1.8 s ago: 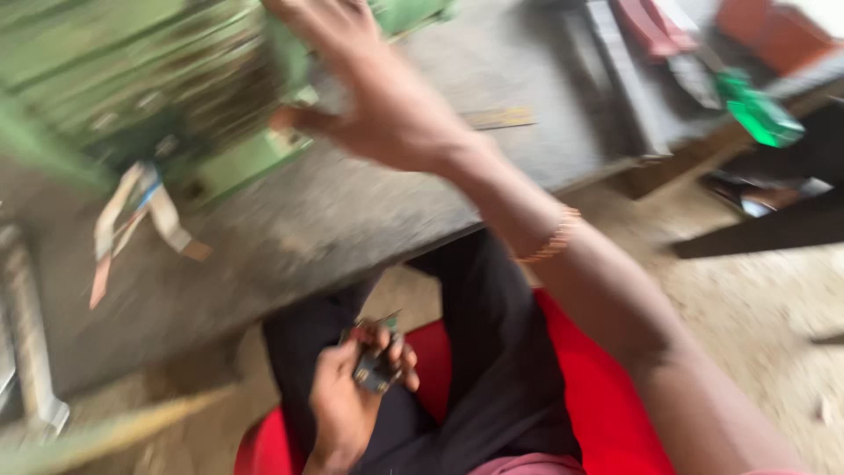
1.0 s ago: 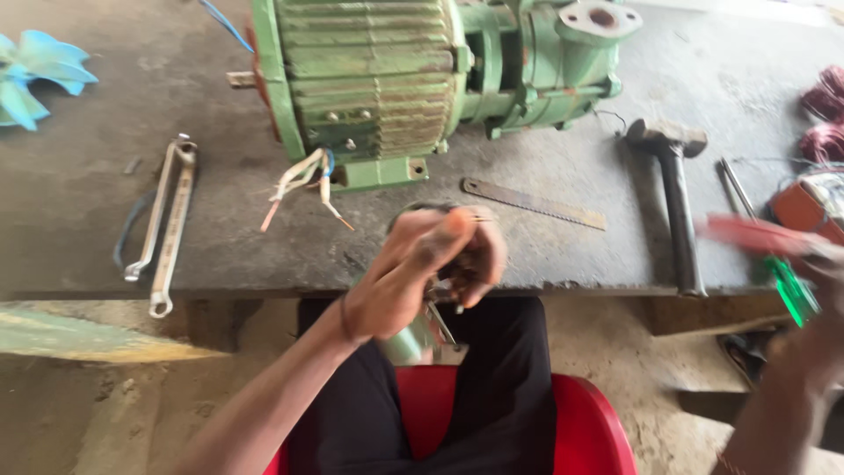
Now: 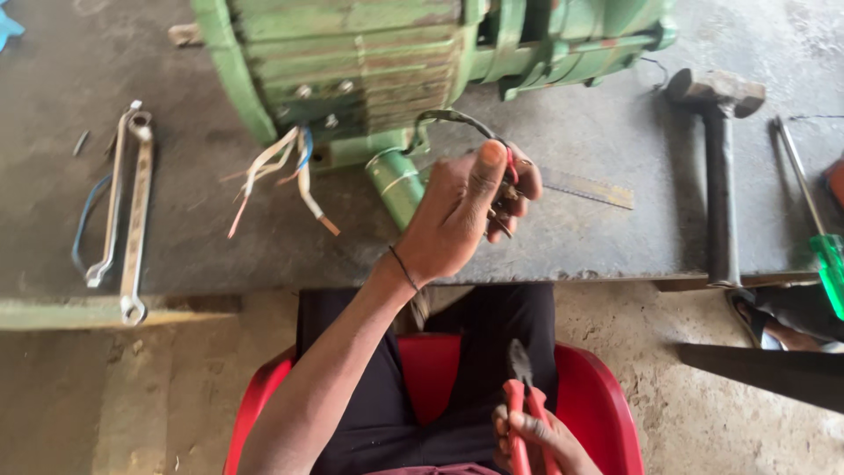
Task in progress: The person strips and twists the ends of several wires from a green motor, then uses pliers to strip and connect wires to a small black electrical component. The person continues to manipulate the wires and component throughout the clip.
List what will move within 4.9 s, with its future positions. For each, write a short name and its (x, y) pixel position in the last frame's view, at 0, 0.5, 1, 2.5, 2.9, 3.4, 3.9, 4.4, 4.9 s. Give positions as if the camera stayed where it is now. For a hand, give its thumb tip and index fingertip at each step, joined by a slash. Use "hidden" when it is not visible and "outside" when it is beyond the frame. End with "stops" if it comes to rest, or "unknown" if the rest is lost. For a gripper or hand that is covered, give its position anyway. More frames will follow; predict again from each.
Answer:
red-handled pliers: (525, 402) (543, 366) (532, 357) (530, 352) (535, 350) (529, 347) (530, 346) (547, 331) (513, 360)
small black terminal block: (502, 201) (519, 250) (510, 245) (502, 241) (503, 249) (491, 242) (495, 242) (503, 230) (498, 242)
green cylindrical capacitor with cable: (398, 187) (424, 191) stops
left hand: (485, 156)/(525, 201) (513, 207)/(531, 253) (507, 206)/(522, 263) (497, 222)/(522, 248) (506, 232)/(516, 260) (492, 225)/(508, 253) (497, 230)/(510, 255) (505, 218)/(519, 240) (487, 215)/(511, 255)
right hand: (521, 412)/(510, 384) (579, 462)/(534, 387) (579, 463)/(527, 384) (576, 453)/(523, 382) (578, 445)/(540, 382) (581, 440)/(529, 380) (577, 440)/(539, 392) (554, 413)/(535, 335) (565, 444)/(514, 405)

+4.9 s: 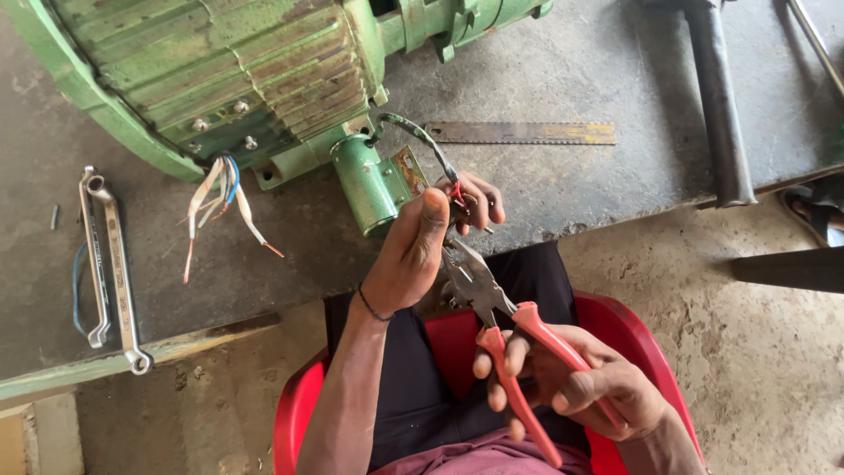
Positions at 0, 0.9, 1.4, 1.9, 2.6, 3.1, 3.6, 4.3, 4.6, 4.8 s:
red-handled pliers: (509, 329) (525, 316) (500, 338) (500, 326) (517, 307) (525, 308) (525, 312) (611, 198) (590, 148) (592, 148)
small black terminal block: (455, 216) (452, 211) (424, 227) (439, 229) (449, 218) (451, 216) (457, 221) (441, 201) (439, 186) (450, 188)
left hand: (430, 194)/(478, 225) (420, 197)/(465, 226) (380, 192)/(440, 228) (407, 203)/(457, 236) (419, 201)/(487, 205) (426, 199)/(488, 216) (440, 202)/(486, 222) (446, 207)/(470, 180) (443, 192)/(459, 139) (453, 196)/(475, 149)
right hand: (573, 406)/(517, 374) (535, 388)/(521, 319) (568, 408)/(499, 375) (536, 401)/(484, 341) (578, 389)/(518, 349) (596, 386)/(536, 354) (549, 381)/(510, 329) (600, 254)/(597, 203) (539, 200)/(556, 149) (492, 201)/(492, 178)

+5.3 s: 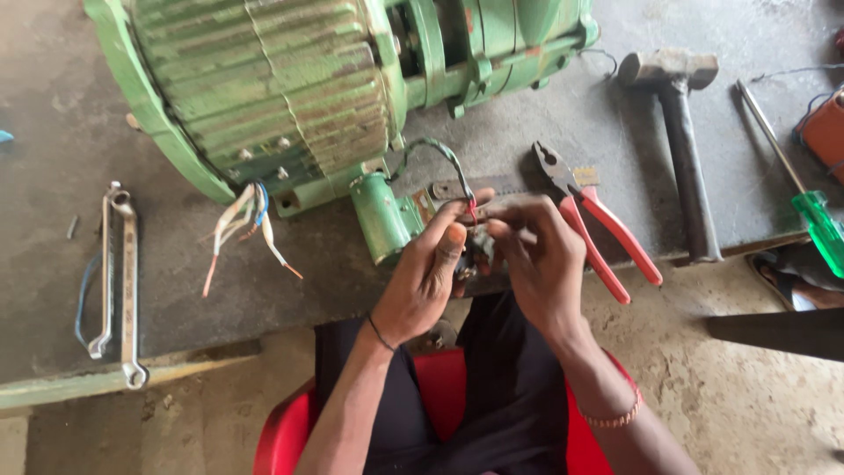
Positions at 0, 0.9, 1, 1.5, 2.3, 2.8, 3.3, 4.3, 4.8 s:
small black terminal block: (470, 243) (472, 216) (466, 215) (466, 216) (469, 215) stops
left hand: (459, 229)/(489, 194) (473, 239)/(473, 176) (467, 236)/(471, 180) (468, 234)/(471, 181) (469, 232)/(467, 181) (470, 232)/(469, 181) stops
right hand: (501, 226)/(502, 218) (499, 230)/(500, 216) (500, 231)/(503, 213) (491, 228)/(491, 214) (490, 230)/(492, 215) (492, 229)/(493, 215) (491, 228)/(491, 219) (486, 237)/(490, 216) (496, 236)/(495, 217)

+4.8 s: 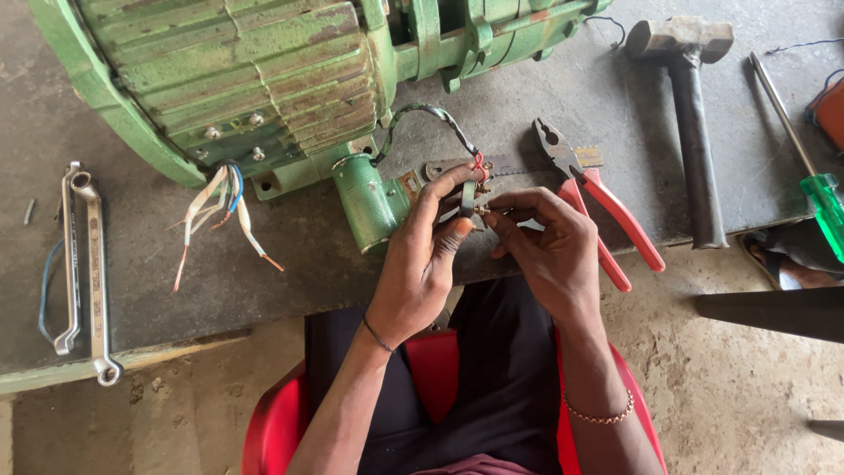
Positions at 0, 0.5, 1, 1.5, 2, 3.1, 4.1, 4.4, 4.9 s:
right hand: (492, 219)/(492, 200) (485, 220)/(483, 195) (487, 221)/(483, 197) (489, 215)/(487, 188) (487, 218)/(492, 206) (488, 211)/(491, 191) (494, 198)/(492, 190) (490, 199)/(497, 191) (494, 192)/(498, 191)

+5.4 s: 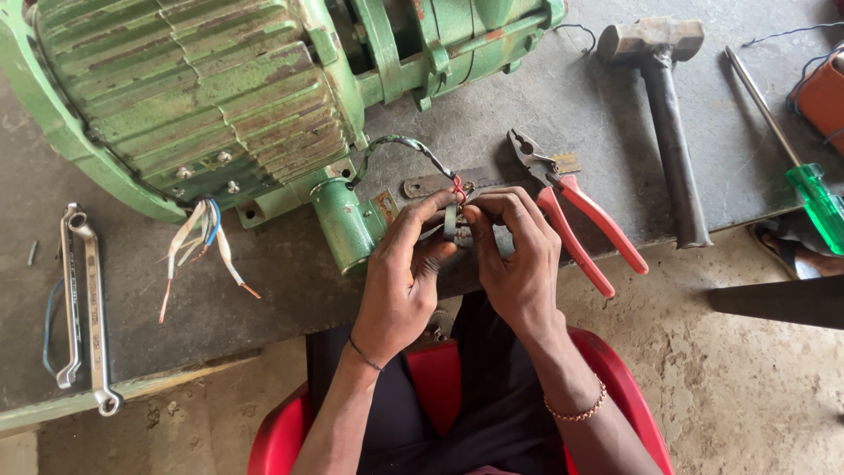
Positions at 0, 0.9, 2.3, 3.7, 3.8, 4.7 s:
red-handled pliers: (561, 193) (565, 200) (541, 287) (529, 294) (530, 299) (530, 303)
left hand: (447, 244)/(450, 189) (438, 233)/(442, 183) (412, 257)/(457, 198) (423, 244)/(447, 198) stops
right hand: (470, 212)/(475, 203) (575, 227)/(580, 208) (607, 362)/(550, 323) (621, 381)/(539, 325) (625, 385)/(534, 322) (606, 390)/(524, 306)

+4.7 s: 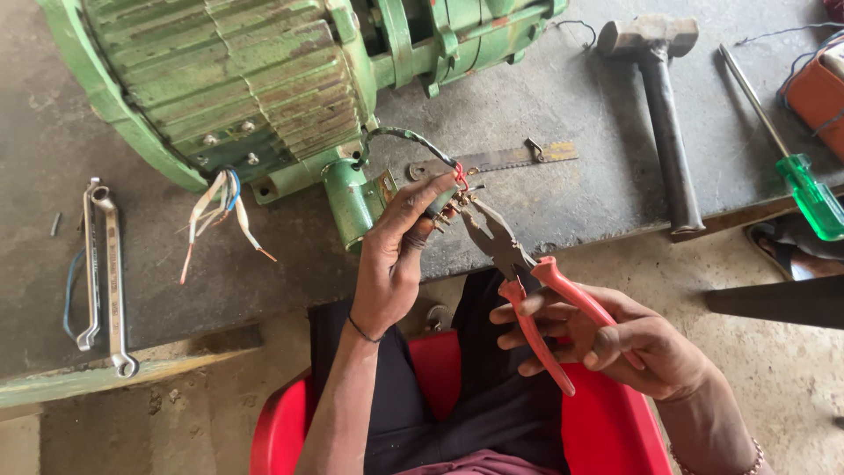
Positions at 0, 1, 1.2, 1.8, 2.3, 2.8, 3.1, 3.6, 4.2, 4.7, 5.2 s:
red-handled pliers: (530, 281) (555, 185) (541, 175) (574, 154) stops
small black terminal block: (442, 202) (452, 198) stops
left hand: (432, 220)/(451, 175) (452, 220)/(447, 166) (457, 221)/(449, 164) (463, 222)/(451, 166) stops
right hand: (601, 359)/(524, 285) (581, 257)/(546, 179) (545, 250)/(513, 179) (481, 179)/(478, 184) (485, 195)/(486, 180) (488, 190)/(485, 174) (485, 193)/(491, 172) (480, 188)/(477, 181) (479, 194)/(481, 178) (484, 194)/(481, 183) (495, 188)/(490, 181)

